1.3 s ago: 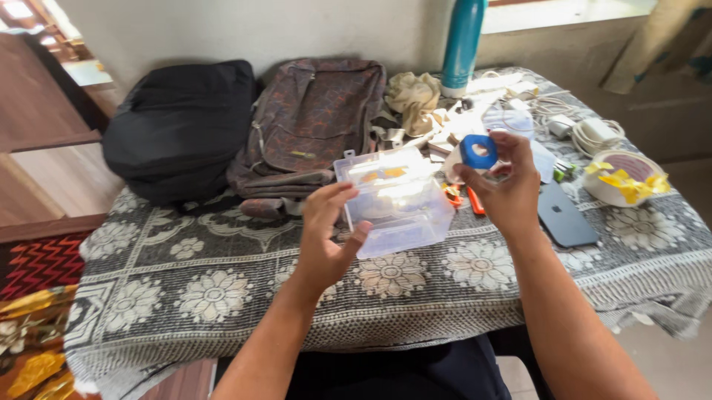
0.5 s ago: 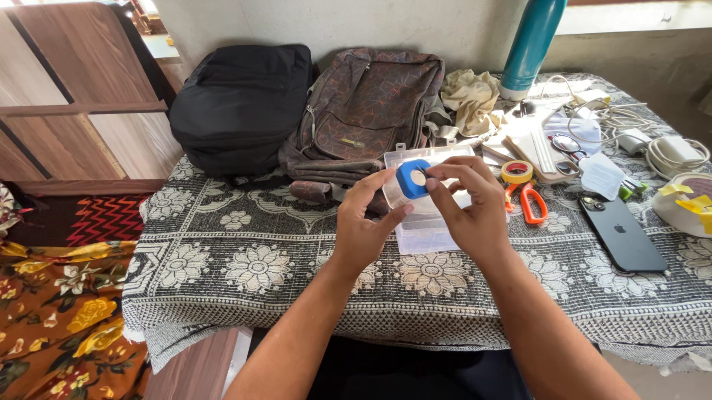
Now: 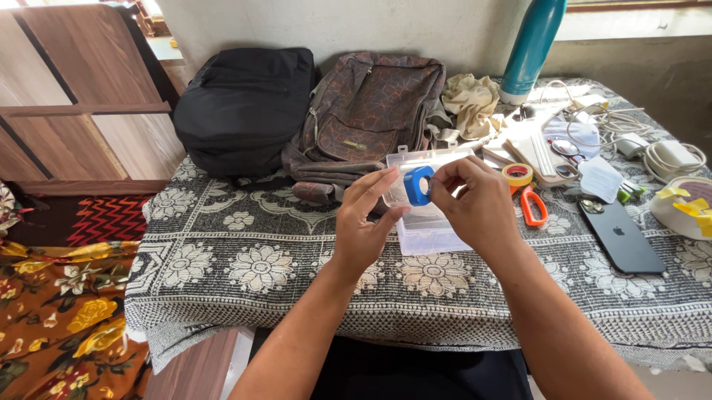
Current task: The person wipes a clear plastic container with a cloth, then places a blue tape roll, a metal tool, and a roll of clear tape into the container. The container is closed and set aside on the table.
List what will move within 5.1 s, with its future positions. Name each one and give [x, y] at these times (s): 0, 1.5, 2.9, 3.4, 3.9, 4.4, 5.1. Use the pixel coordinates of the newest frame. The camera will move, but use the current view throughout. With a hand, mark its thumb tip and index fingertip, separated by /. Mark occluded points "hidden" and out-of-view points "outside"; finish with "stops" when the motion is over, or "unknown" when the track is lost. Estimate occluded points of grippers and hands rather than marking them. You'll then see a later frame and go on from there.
small clear jar with blue lid: [411, 187] [402, 186] [394, 178] [426, 168] [445, 166] [446, 144] [456, 164]
left hand: [409, 209]/[395, 172] [401, 208]/[387, 172] [397, 202]/[379, 165] [416, 212]/[397, 167] [431, 197]/[427, 146] [408, 147]/[425, 131] [427, 172]/[434, 149]
right hand: [435, 184]/[440, 180] [429, 192]/[434, 185] [410, 196]/[419, 149] [438, 183]/[444, 150] [456, 178]/[458, 133] [465, 159]/[465, 123] [462, 169]/[463, 133]

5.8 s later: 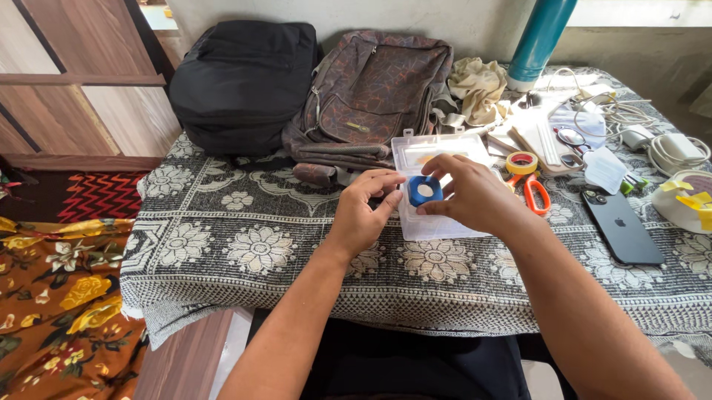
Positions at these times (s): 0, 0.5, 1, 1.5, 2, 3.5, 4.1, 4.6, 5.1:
clear plastic box with hinged lid: [442, 187] [442, 187] [442, 187] [442, 187] [459, 184] [440, 176] stops
small white charger with cable: [636, 137] [636, 137] [636, 137] [636, 137] [636, 137] hidden hidden [629, 128] [657, 119]
left hand: [400, 197]/[405, 180] [413, 207]/[406, 179] [423, 224]/[425, 186] [425, 222]/[425, 192] [428, 219]/[424, 188] [516, 206]/[525, 189] stops
right hand: [422, 214]/[429, 176] [434, 205]/[431, 193] [433, 203]/[433, 189] [434, 202]/[431, 193] [521, 153]/[523, 136] [607, 136]/[632, 129] [599, 145]/[614, 131] [622, 132]/[625, 129] [665, 106]/[658, 103]

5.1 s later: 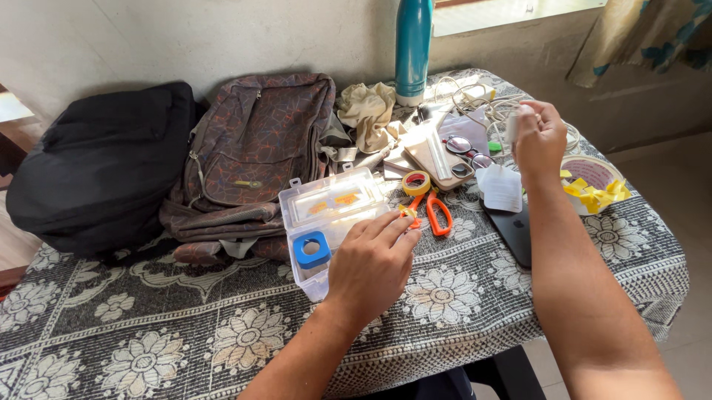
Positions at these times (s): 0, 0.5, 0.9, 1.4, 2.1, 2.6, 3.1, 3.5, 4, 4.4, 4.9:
clear plastic box with hinged lid: [334, 226] [334, 226] [334, 226] [329, 231] [326, 257] stops
beige phone case with grey lining: [437, 160] [437, 160] [437, 160] [437, 160] [437, 160] [430, 165] [430, 156] [425, 157] [439, 151] [401, 178] [341, 244]
small white charger with cable: [520, 123] [511, 143] [510, 144] [514, 153] [520, 167] stops
small yellow tape roll: [416, 182] [416, 182] [416, 182] [416, 182] [417, 187] [407, 203] [407, 203] [407, 203] [407, 203] [407, 203] hidden
left hand: [410, 250]/[414, 230] [409, 251]/[413, 230] [408, 252]/[413, 234] [389, 258]/[401, 243] [393, 252]/[407, 237] [397, 254]/[407, 244] [397, 255]/[407, 246] [394, 258]/[406, 251] [398, 260]/[410, 241] [363, 242]/[363, 217] [303, 266]/[285, 222]
right hand: [524, 109]/[519, 106] [500, 150]/[501, 136] [500, 146]/[503, 131] [496, 156]/[494, 129] [425, 202]/[417, 181] [439, 175]/[431, 166] [452, 173]/[445, 163] [439, 177]/[439, 155] [457, 156]/[454, 153] [424, 163]/[425, 159] [355, 208]/[352, 206]

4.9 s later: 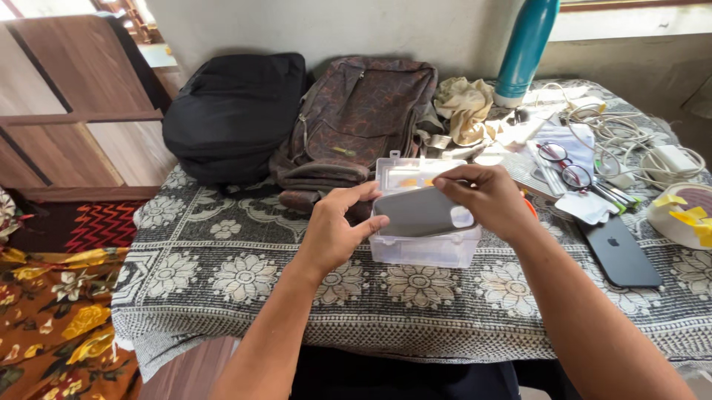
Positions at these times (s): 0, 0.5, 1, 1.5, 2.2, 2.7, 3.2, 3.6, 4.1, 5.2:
small clear jar with blue lid: [386, 215] [386, 215] [397, 220] [373, 187] [343, 209] [321, 225] [321, 225] [321, 225] [321, 225] [365, 200]
beige phone case with grey lining: [424, 211] [433, 187] [474, 170] [474, 167] [462, 172] [449, 176] [425, 202] [420, 228] [427, 239] [423, 232]
left hand: [387, 223]/[377, 182] [388, 207]/[383, 183] [397, 239]/[389, 222] [380, 209]/[370, 191] [398, 216]/[395, 160] [413, 178]/[410, 153] [392, 196]/[384, 170] [394, 220]/[393, 204] [423, 239]/[412, 243] [375, 221]/[357, 178]
right hand: [440, 184]/[436, 182] [469, 167]/[464, 163] [506, 158]/[502, 158] [506, 157]/[502, 157] [493, 162]/[485, 161] [501, 171]/[478, 175] [463, 233]/[460, 173] [460, 228]/[452, 215] [462, 223]/[453, 232] [415, 225]/[417, 167]

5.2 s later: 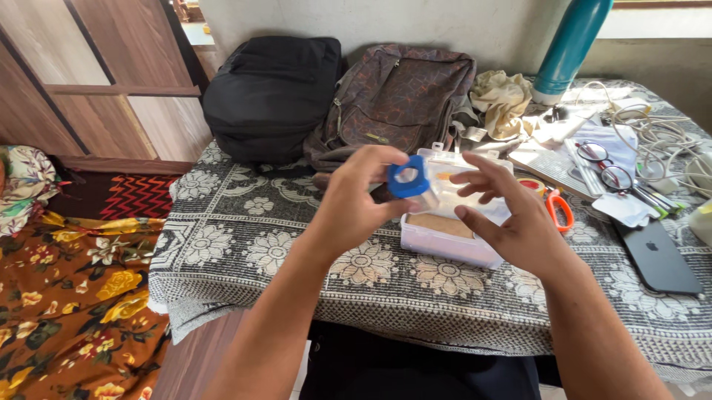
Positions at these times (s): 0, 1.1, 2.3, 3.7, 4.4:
small clear jar with blue lid: [413, 183] [427, 204] [431, 194] stops
clear plastic box with hinged lid: [454, 212] [454, 212] [462, 205] [456, 194] [456, 194]
left hand: [420, 205]/[404, 162] [410, 210]/[415, 186] [429, 242]/[421, 194] [506, 240]/[505, 205] [495, 243]/[513, 224]
right hand: [458, 212]/[464, 155] [434, 224]/[435, 189] [489, 205]/[518, 164] [510, 198]/[517, 172] [660, 211]/[662, 203]

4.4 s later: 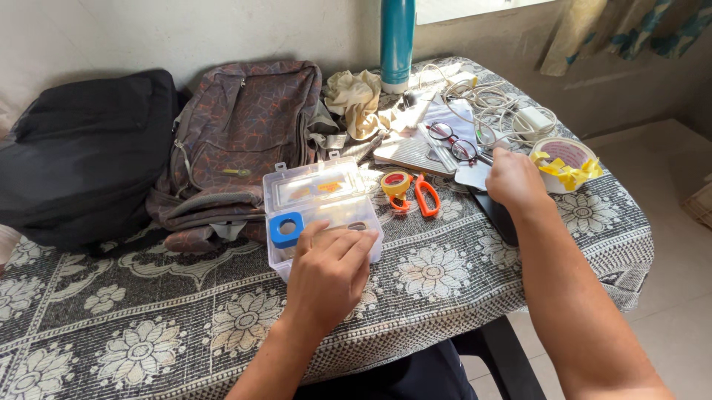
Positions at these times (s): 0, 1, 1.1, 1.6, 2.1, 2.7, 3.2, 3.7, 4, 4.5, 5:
green and metal stapler: [489, 156] [395, 169] [368, 194] [345, 197] [355, 202] [338, 206] [320, 225] [344, 219] [331, 195] [280, 228] [277, 226]
left hand: [365, 257]/[375, 234] [355, 241]/[341, 197] [352, 240]/[339, 195] [329, 224]/[348, 222] [338, 225]/[359, 223] [322, 211]/[324, 184] [295, 198]/[299, 187] [297, 199]/[306, 178] [238, 213]/[298, 181] [258, 207]/[298, 174] [260, 205]/[297, 176]
right hand: [499, 170]/[499, 161] [412, 168]/[410, 157] [385, 185]/[380, 174] [359, 199]/[348, 173] [367, 183]/[343, 186] [336, 230]/[339, 183] [339, 215]/[330, 191] [349, 198]/[332, 202] [335, 208]/[329, 181] [301, 238]/[272, 208] [289, 243]/[274, 199]

